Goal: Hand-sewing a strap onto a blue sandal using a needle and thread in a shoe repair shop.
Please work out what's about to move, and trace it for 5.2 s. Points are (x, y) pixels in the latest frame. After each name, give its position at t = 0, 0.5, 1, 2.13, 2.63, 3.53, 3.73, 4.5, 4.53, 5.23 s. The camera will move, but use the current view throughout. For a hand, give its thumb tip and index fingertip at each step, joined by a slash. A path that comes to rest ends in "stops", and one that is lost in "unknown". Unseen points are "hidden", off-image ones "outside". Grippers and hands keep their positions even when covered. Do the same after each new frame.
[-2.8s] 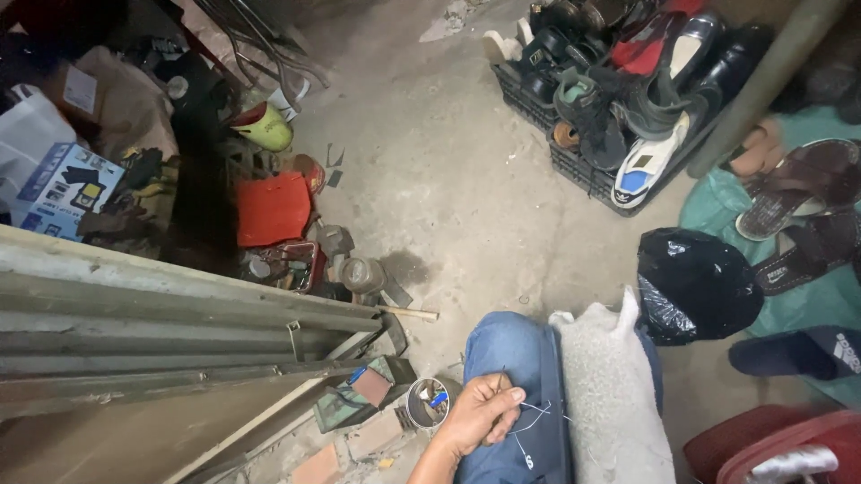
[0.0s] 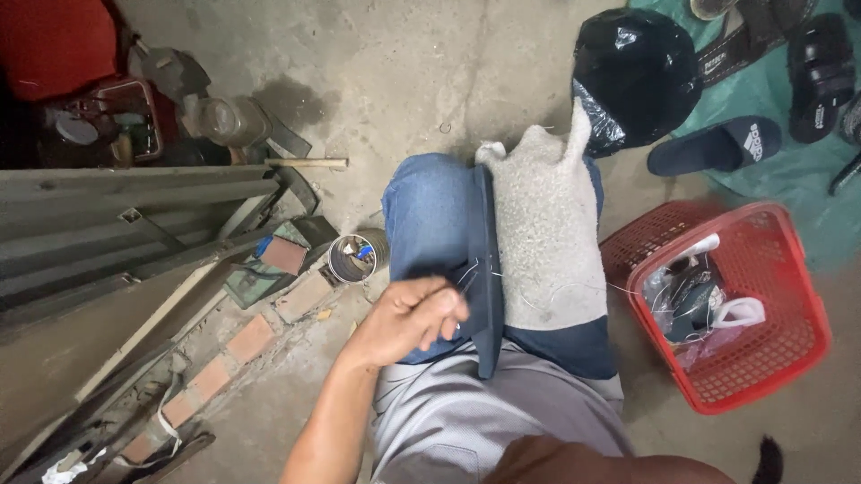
blue slide sandal with loose strap: (484, 273) (484, 273) (484, 273) (484, 273) (484, 273) (487, 284) (490, 277) (491, 249) (491, 248) (485, 255)
sewing awl needle: (457, 286) (447, 305) (442, 306) (416, 329) (416, 315) (416, 291) (444, 305) (447, 282) (447, 282) (462, 284)
white thread: (476, 272) (468, 278) (464, 279) (461, 283) (462, 287) (462, 269) (470, 275) (474, 269) (474, 269) (483, 269)
left hand: (452, 293)/(463, 317) (451, 299)/(442, 307) (447, 304)/(445, 285) (423, 324)/(409, 337) (439, 329)/(416, 346) (409, 330)/(411, 295) (418, 337)/(434, 310) (429, 302)/(456, 276) (429, 302)/(456, 276) (434, 303)/(467, 283)

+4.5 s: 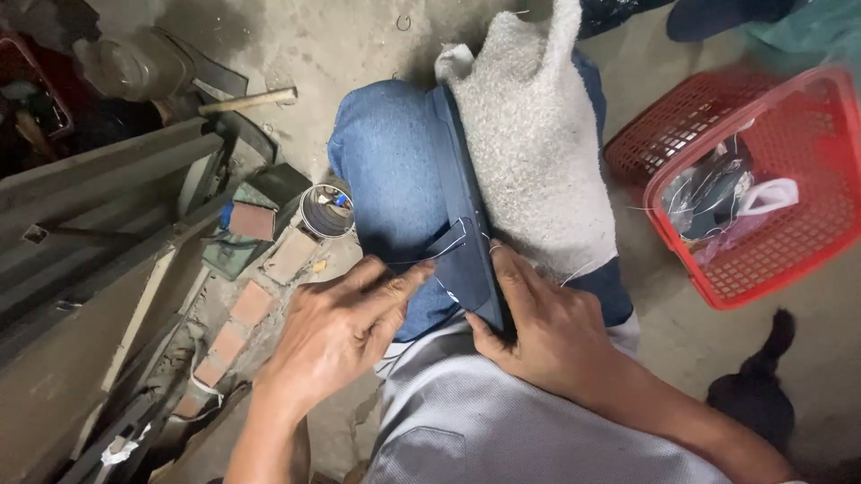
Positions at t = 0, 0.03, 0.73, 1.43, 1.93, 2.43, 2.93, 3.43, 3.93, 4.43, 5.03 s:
sewing awl needle: (417, 274) (417, 273) (439, 263) (459, 248) (431, 266) (434, 267) (351, 276) (362, 309) (399, 279) (382, 352) (398, 357)
white thread: (451, 245) (451, 244) (464, 234) (464, 234) (480, 247) (459, 252) (429, 255) (438, 257) (457, 261) (452, 265) (448, 280)
left hand: (399, 303)/(427, 263) (398, 303)/(427, 263) (408, 294)/(446, 259) (429, 261)/(472, 240) (424, 275)/(418, 280) (451, 294)/(433, 273) (389, 300)/(336, 293) (387, 307)/(377, 324) (414, 283)/(412, 264) (411, 360)/(405, 366) (431, 362)/(409, 377)
right hand: (471, 317)/(499, 248) (471, 317)/(498, 248) (479, 315)/(496, 248) (470, 325)/(502, 246) (547, 227)/(549, 230) (502, 272)/(483, 253) (506, 262)/(496, 243) (553, 403)/(523, 392) (543, 352)/(539, 351) (523, 290)/(514, 256) (660, 369)/(635, 390)

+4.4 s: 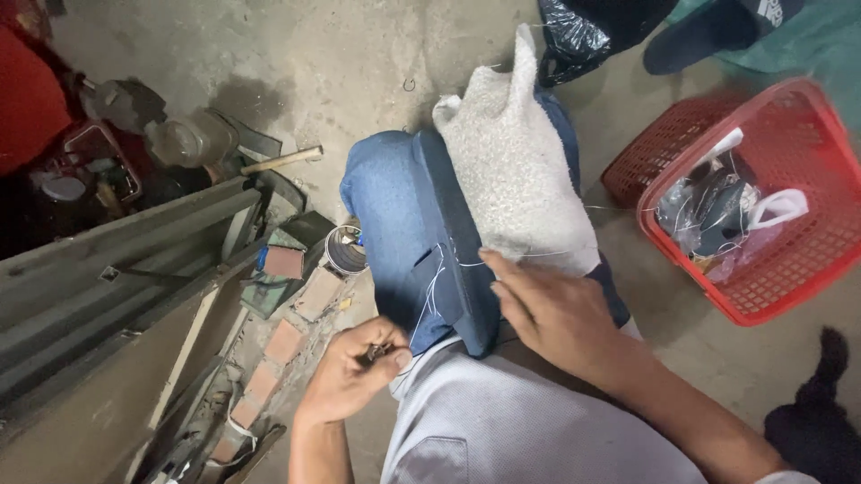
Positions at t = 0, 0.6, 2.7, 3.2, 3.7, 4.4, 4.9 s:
blue slide sandal with loose strap: (455, 246) (455, 246) (455, 246) (453, 239) (462, 235) (460, 231) (466, 225)
sewing awl needle: (379, 351) (396, 357) (368, 287) (424, 294) (446, 285) (442, 283) (463, 267)
white thread: (441, 273) (436, 282) (404, 252) (443, 263) (470, 257) stops
left hand: (406, 357)/(401, 363) (425, 361)/(407, 376) (359, 309)/(371, 301) (397, 333)/(418, 298) (414, 324)/(445, 283) (412, 320)/(447, 278) (436, 289)/(475, 261)
right hand: (501, 288)/(490, 257) (591, 327)/(588, 359) (716, 366)/(724, 368) (443, 351)/(495, 282) (476, 319)/(500, 270) (479, 312)/(493, 271) (501, 309)/(500, 262)

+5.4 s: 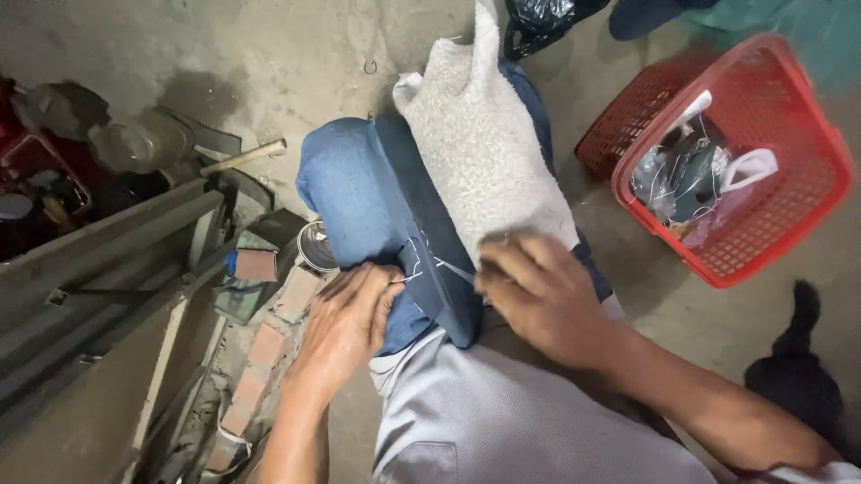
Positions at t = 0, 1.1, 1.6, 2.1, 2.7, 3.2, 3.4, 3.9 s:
sewing awl needle: (401, 280) (319, 333) (341, 320) (377, 298) (382, 300) (384, 280) (376, 286) (385, 255)
white thread: (441, 265) (410, 282) (428, 266) (425, 262) stops
left hand: (397, 292)/(401, 288) (354, 333)/(311, 337) (362, 315)/(359, 326) (394, 298)/(379, 267) (403, 299)/(405, 293) (400, 286)/(395, 260) (380, 282)/(380, 273) (381, 266)/(396, 239)
right hand: (476, 291)/(470, 277) (465, 272)/(454, 267) (575, 333)/(570, 329) (538, 235)/(539, 260) (551, 210)/(552, 230) (573, 179)/(582, 208) (577, 170)/(585, 203) (572, 170)/(580, 202)

